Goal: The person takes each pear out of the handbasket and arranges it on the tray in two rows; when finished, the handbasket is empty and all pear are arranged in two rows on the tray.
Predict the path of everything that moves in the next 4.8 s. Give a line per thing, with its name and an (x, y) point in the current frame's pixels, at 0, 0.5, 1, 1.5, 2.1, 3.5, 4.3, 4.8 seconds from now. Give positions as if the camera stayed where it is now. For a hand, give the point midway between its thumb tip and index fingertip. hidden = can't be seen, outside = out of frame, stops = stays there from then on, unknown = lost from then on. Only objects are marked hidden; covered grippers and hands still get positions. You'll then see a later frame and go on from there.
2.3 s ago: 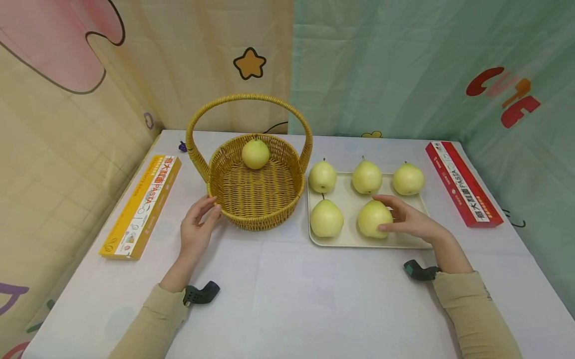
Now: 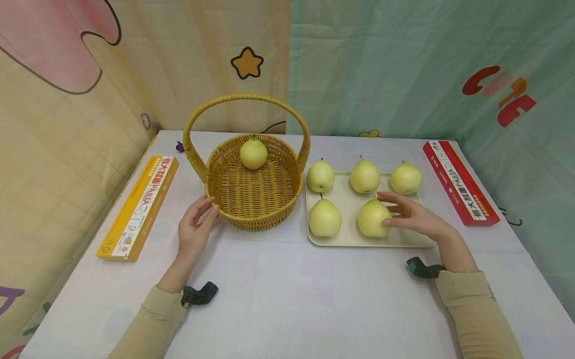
right hand: (382, 209) (399, 178) (346, 140) (262, 138) (237, 133) (244, 143) (241, 151) (241, 156)

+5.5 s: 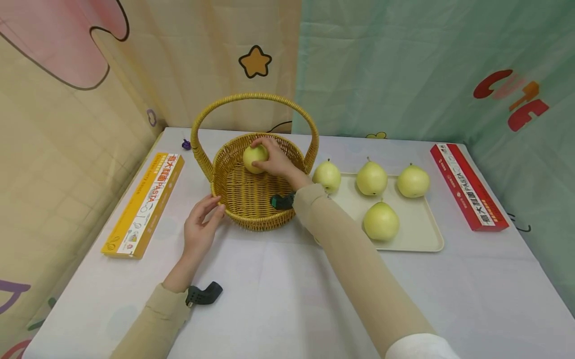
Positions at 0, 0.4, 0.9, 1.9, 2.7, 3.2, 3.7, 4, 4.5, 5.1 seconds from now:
yellow-green pear: (256, 159) (255, 159) (254, 160) (255, 161) (235, 165) (274, 176) (359, 184) (391, 193) (417, 200) (421, 206)
right hand: (249, 155) (248, 155) (247, 156) (247, 157) (226, 161) (271, 177) (365, 186) (399, 194) (425, 197) (428, 203)

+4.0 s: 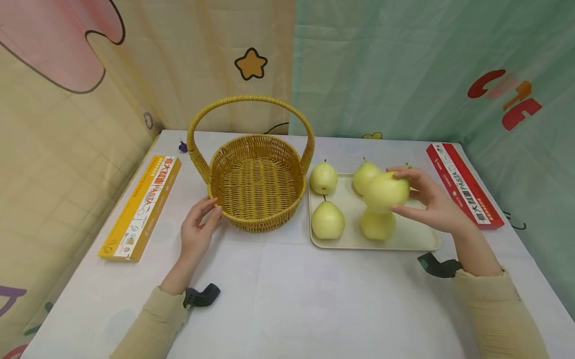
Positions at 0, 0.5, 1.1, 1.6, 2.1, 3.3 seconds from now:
yellow-green pear: (386, 192) (413, 200) (417, 206) (418, 215) (420, 220) hidden
right hand: (394, 193) (420, 196) (423, 202) (420, 210) (423, 214) unknown

